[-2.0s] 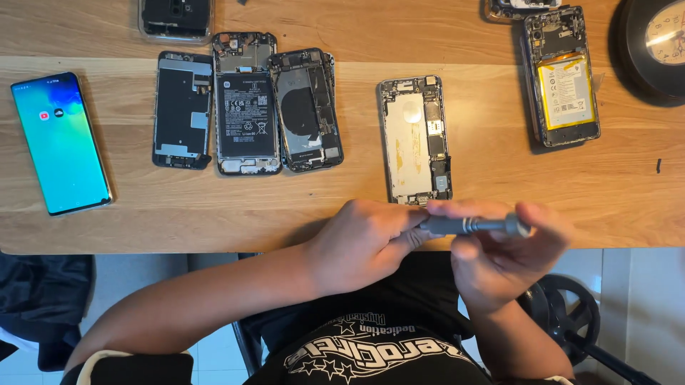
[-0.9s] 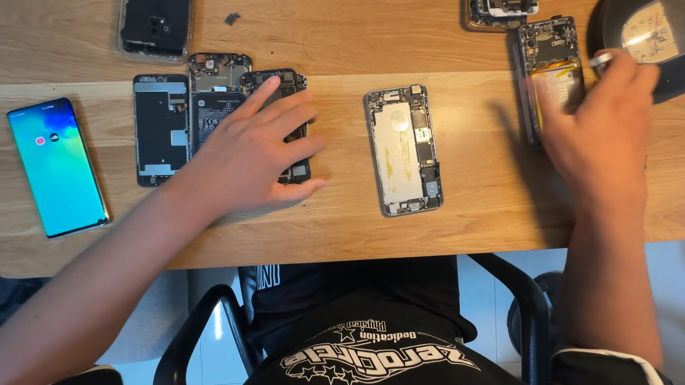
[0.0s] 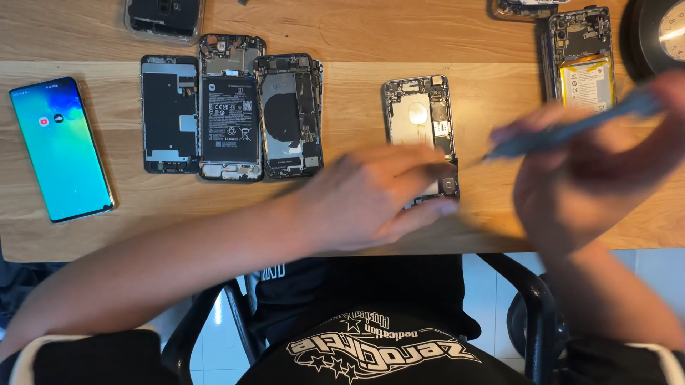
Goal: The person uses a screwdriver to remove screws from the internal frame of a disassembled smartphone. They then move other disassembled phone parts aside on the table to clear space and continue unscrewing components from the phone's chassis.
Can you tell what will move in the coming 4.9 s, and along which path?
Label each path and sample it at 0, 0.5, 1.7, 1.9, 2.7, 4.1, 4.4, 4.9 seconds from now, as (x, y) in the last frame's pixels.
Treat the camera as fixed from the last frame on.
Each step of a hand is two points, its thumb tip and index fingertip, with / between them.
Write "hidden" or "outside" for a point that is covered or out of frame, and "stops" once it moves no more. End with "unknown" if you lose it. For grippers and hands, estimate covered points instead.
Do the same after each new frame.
gray precision screwdriver: (567, 130) (431, 59) (415, 75) (411, 75) (413, 68) (411, 70) (423, 66) (431, 58)
left hand: (448, 212)/(452, 180) (408, 212)/(406, 195) (393, 183)/(386, 193) (385, 182)/(385, 193) (391, 180)/(387, 191) (386, 148)/(388, 149) (384, 146)/(389, 148) (394, 152)/(388, 143)
right hand: (533, 141)/(643, 102) (430, 66)/(461, 41) (421, 81)/(443, 48) (393, 110)/(427, 53) (407, 79)/(441, 41) (418, 76)/(438, 49) (411, 75)/(448, 39) (418, 78)/(454, 32)

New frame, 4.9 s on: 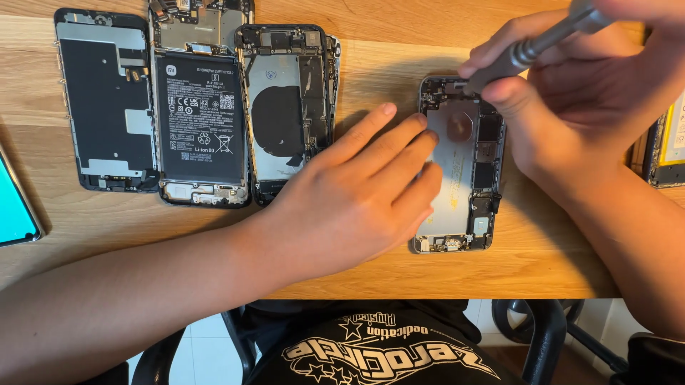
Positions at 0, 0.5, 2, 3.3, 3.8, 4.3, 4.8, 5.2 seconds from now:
gray precision screwdriver: (522, 55) (537, 84) (518, 40) (488, 63) (493, 55) (486, 60) (478, 68) (484, 70)
left hand: (431, 184)/(424, 170) (439, 150)/(412, 163) (453, 180)/(454, 180) (442, 246)/(394, 226) (437, 211)/(406, 208) (428, 232)/(407, 214) (431, 220)/(407, 217) (433, 220)/(404, 208)
right hand: (486, 80)/(589, 17) (502, 119)/(628, 14) (485, 60)/outside (490, 71)/(557, 20) (492, 60)/(595, 10) (459, 85)/(571, 35) (482, 69)/(549, 44) (446, 81)/(548, 57)

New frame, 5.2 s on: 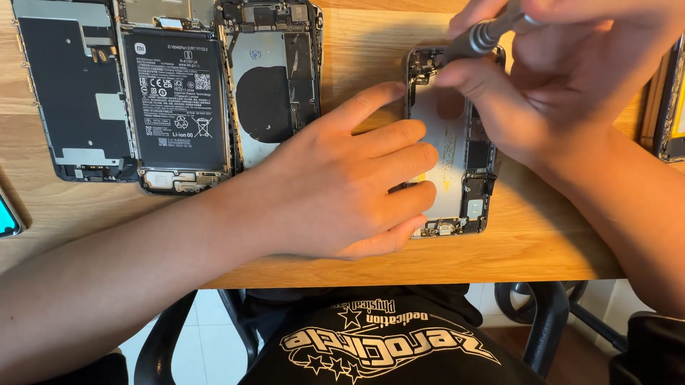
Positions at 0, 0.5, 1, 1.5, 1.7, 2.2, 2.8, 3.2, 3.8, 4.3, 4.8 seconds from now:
gray precision screwdriver: (483, 37) (490, 28) (484, 35) (481, 28) (488, 23) (480, 21) outside (521, 64) outside (486, 10) (460, 35)
left hand: (431, 204)/(399, 191) (421, 182)/(388, 195) (423, 186)/(392, 191) (424, 206)/(412, 206) (438, 360)/outside outside/(539, 384) (388, 166)/(407, 178) (444, 163)/(420, 149) (437, 129)/(421, 140) (405, 190)/(401, 184) (363, 196)/(389, 193)
right hand: (443, 53)/(554, 17) (478, 43)/outside (478, 54)/(553, 3) (476, 39)/outside (457, 57)/outside (471, 47)/outside (502, 31)/outside (497, 110)/outside (516, 8)/outside (459, 38)/outside (444, 56)/outside

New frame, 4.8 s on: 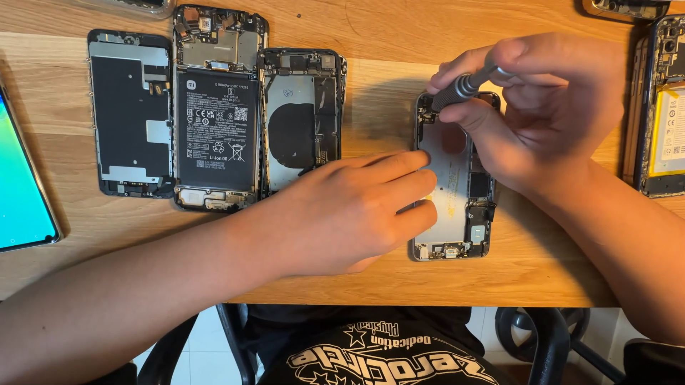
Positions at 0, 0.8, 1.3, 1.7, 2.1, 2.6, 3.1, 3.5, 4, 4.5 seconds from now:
gray precision screwdriver: (463, 87) (462, 87) (468, 81) (461, 78) (466, 78) (458, 93) (466, 86) (458, 103) (479, 85) (522, 73)
silver phone chassis without battery: (455, 176) (454, 177) (454, 178) (460, 186) (460, 191) (460, 189) (458, 186) (455, 187) stops
left hand: (374, 219)/(400, 216) (382, 215)/(399, 218) (397, 209)/(402, 216) (413, 217)/(401, 218) (413, 224)/(402, 224) (420, 221)/(403, 222) (418, 217)/(404, 221) (416, 216)/(404, 219) (413, 220)/(403, 219) (441, 191)/(434, 169)
right hand: (449, 101)/(523, 63) (477, 82)/(516, 61) (438, 107)/(524, 54) (454, 89)/(495, 49) (458, 95)/(498, 45) (449, 100)/(495, 69) (445, 114)/(514, 62) (464, 106)/(501, 84) (471, 91)/(544, 56) (515, 94)/outside

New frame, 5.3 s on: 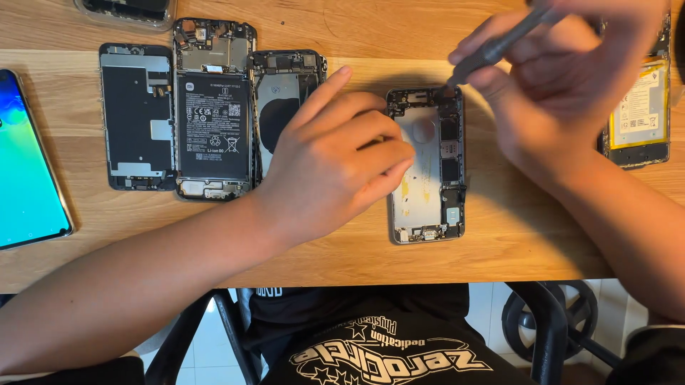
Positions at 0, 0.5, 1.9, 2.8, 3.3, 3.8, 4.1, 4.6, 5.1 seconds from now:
gray precision screwdriver: (495, 51) (474, 60) (470, 63) (472, 56) (466, 63) (493, 35) (484, 57) (494, 42) (484, 46)
left hand: (409, 148)/(398, 162) (389, 173)/(394, 172) (388, 181)/(387, 180) (385, 182)/(386, 180) (386, 186)/(387, 181) (390, 179)/(393, 179) (413, 166)/(407, 145) (409, 155)/(403, 160) (405, 161)/(395, 162)
right hand: (461, 75)/(534, 30) (458, 67)/(522, 36) (450, 86)/(519, 38) (454, 77)/(520, 31) (459, 74)/(505, 34) (486, 58)/outside (483, 72)/outside (483, 56)/(553, 3) (472, 56)/(526, 21)

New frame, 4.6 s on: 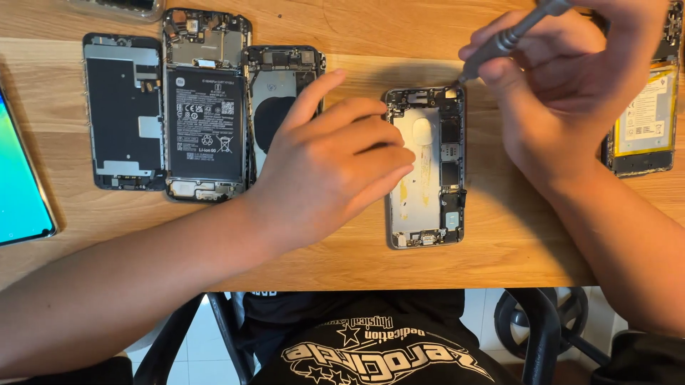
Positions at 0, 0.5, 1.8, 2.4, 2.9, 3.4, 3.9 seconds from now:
gray precision screwdriver: (503, 43) (492, 46) (482, 56) (499, 43) (479, 71) (480, 66) (495, 55)
left hand: (409, 158)/(403, 164) (405, 164)/(394, 166) (391, 177)/(384, 173) stops
right hand: (490, 57)/(569, 4) (478, 56)/(539, 22) (466, 64)/(530, 31) (482, 56)/(552, 19) (474, 76)/(532, 50) (486, 60)/(532, 43) (498, 56)/(547, 39)

